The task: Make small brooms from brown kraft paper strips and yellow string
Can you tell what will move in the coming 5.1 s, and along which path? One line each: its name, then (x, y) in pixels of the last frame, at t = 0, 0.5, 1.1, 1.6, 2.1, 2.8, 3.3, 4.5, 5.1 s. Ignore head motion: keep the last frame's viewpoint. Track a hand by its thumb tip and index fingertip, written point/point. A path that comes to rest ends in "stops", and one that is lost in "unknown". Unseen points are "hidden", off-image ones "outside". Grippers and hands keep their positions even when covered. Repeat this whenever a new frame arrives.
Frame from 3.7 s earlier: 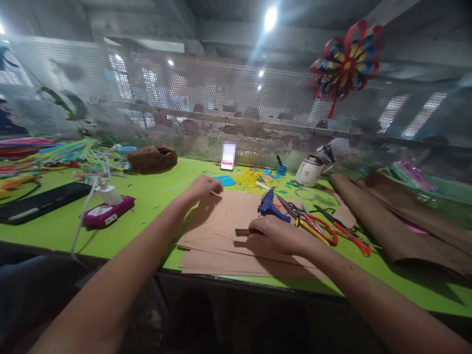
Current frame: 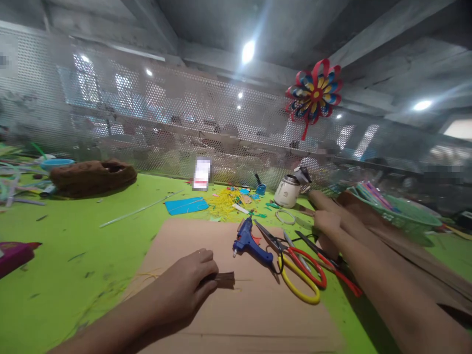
folded brown paper strip with yellow string: (223, 280) (223, 278) (223, 279) (223, 282) (222, 278) (223, 263) (225, 259) (222, 276) (216, 263)
small kraft paper sheet: hidden hidden (322, 219) (319, 211) (299, 241) (224, 351) (227, 321) (232, 310) (229, 305)
left hand: (220, 277)/(214, 290) (221, 276)/(215, 289) (220, 279)/(214, 289) (220, 280)/(216, 290) (219, 278)/(215, 287) (216, 271)/(219, 276) (221, 266)/(226, 262) (217, 283)/(218, 290) (211, 268)/(215, 270)

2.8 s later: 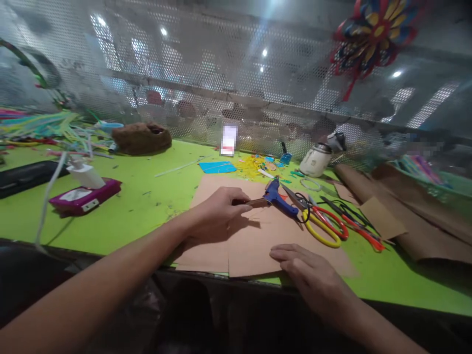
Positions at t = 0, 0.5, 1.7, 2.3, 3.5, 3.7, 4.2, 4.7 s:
folded brown paper strip with yellow string: (254, 203) (258, 197) (253, 213) (248, 204) (247, 202) (249, 204) (251, 210) (254, 214)
small kraft paper sheet: (258, 253) (263, 231) (260, 236) (259, 232) (262, 233) (264, 226) (268, 239) (269, 239)
left hand: (250, 207)/(251, 212) (255, 201)/(258, 200) (250, 216)/(249, 222) (244, 206)/(246, 210) (245, 205)/(247, 207) (245, 207)/(246, 209) (249, 211)/(248, 214) (251, 217)/(250, 218)
right hand: (291, 267)/(279, 275) (301, 237)/(295, 236) (285, 247)/(280, 246) (296, 254)/(278, 247) (303, 253)/(288, 252) (301, 246)/(290, 243) (302, 247)/(290, 227) (297, 257)/(287, 251)

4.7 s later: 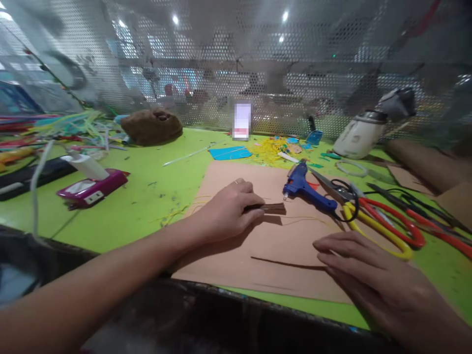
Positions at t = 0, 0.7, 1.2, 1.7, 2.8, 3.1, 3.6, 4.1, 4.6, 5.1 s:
folded brown paper strip with yellow string: (270, 208) (264, 236) (261, 244) (249, 243) (247, 243) (249, 243) stops
blue hot glue gun: (302, 187) (302, 187) (302, 187) (302, 187) (315, 172) (343, 185) (331, 224) (323, 234) (319, 234) (317, 232)
small kraft paper sheet: (291, 241) (291, 249) (282, 253) (279, 252) (293, 260) stops
left hand: (266, 213)/(265, 213) (261, 238)/(258, 237) (260, 248)/(257, 248) (251, 244)/(244, 245) (244, 243)/(240, 248) (247, 245)/(244, 247) (247, 247)/(246, 246) (247, 248)/(247, 247) (251, 251)/(248, 247) (251, 251)/(248, 245)
right hand: (335, 272)/(318, 262) (330, 276)/(316, 272) (302, 269)/(299, 273) (295, 271)/(292, 279) (315, 183)/(306, 181) (343, 198)/(319, 199) (349, 224)/(334, 247) (330, 236)/(320, 256) (331, 238)/(329, 258) (326, 239)/(323, 252)

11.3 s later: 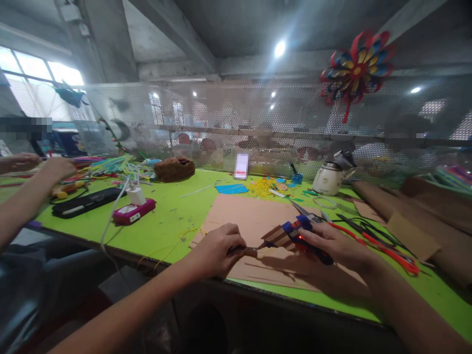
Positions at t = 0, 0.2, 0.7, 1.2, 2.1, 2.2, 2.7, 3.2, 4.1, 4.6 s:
folded brown paper strip with yellow string: (248, 252) (246, 247) (247, 240) (247, 243) stops
blue hot glue gun: (294, 235) (296, 228) (302, 224) (297, 230) (293, 229) (292, 232) stops
left hand: (246, 250)/(245, 253) (244, 247)/(244, 249) (242, 243)/(243, 242) (247, 244)/(244, 249) (249, 245)/(240, 238) (249, 246)/(240, 240) stops
right hand: (297, 233)/(300, 252) (302, 226)/(303, 246) (309, 220)/(309, 244) (301, 227)/(304, 249) (296, 229)/(298, 245) (295, 229)/(298, 246) (295, 231)/(299, 250) stops

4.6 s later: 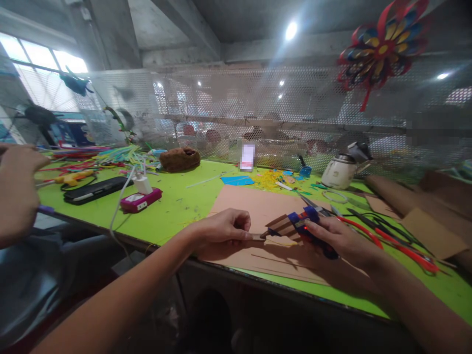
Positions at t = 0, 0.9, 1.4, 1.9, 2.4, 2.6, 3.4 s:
folded brown paper strip with yellow string: (254, 237) (254, 237) (254, 236) (254, 235) (253, 234) (254, 232) (256, 227)
blue hot glue gun: (299, 226) (302, 226) (303, 225) (299, 224) (308, 218) (304, 222) (303, 220)
right hand: (303, 224)/(305, 243) (306, 225)/(309, 244) (307, 224)/(310, 243) (303, 222)/(305, 241) (312, 217)/(312, 241) (309, 218)/(310, 240) (308, 215)/(309, 232)

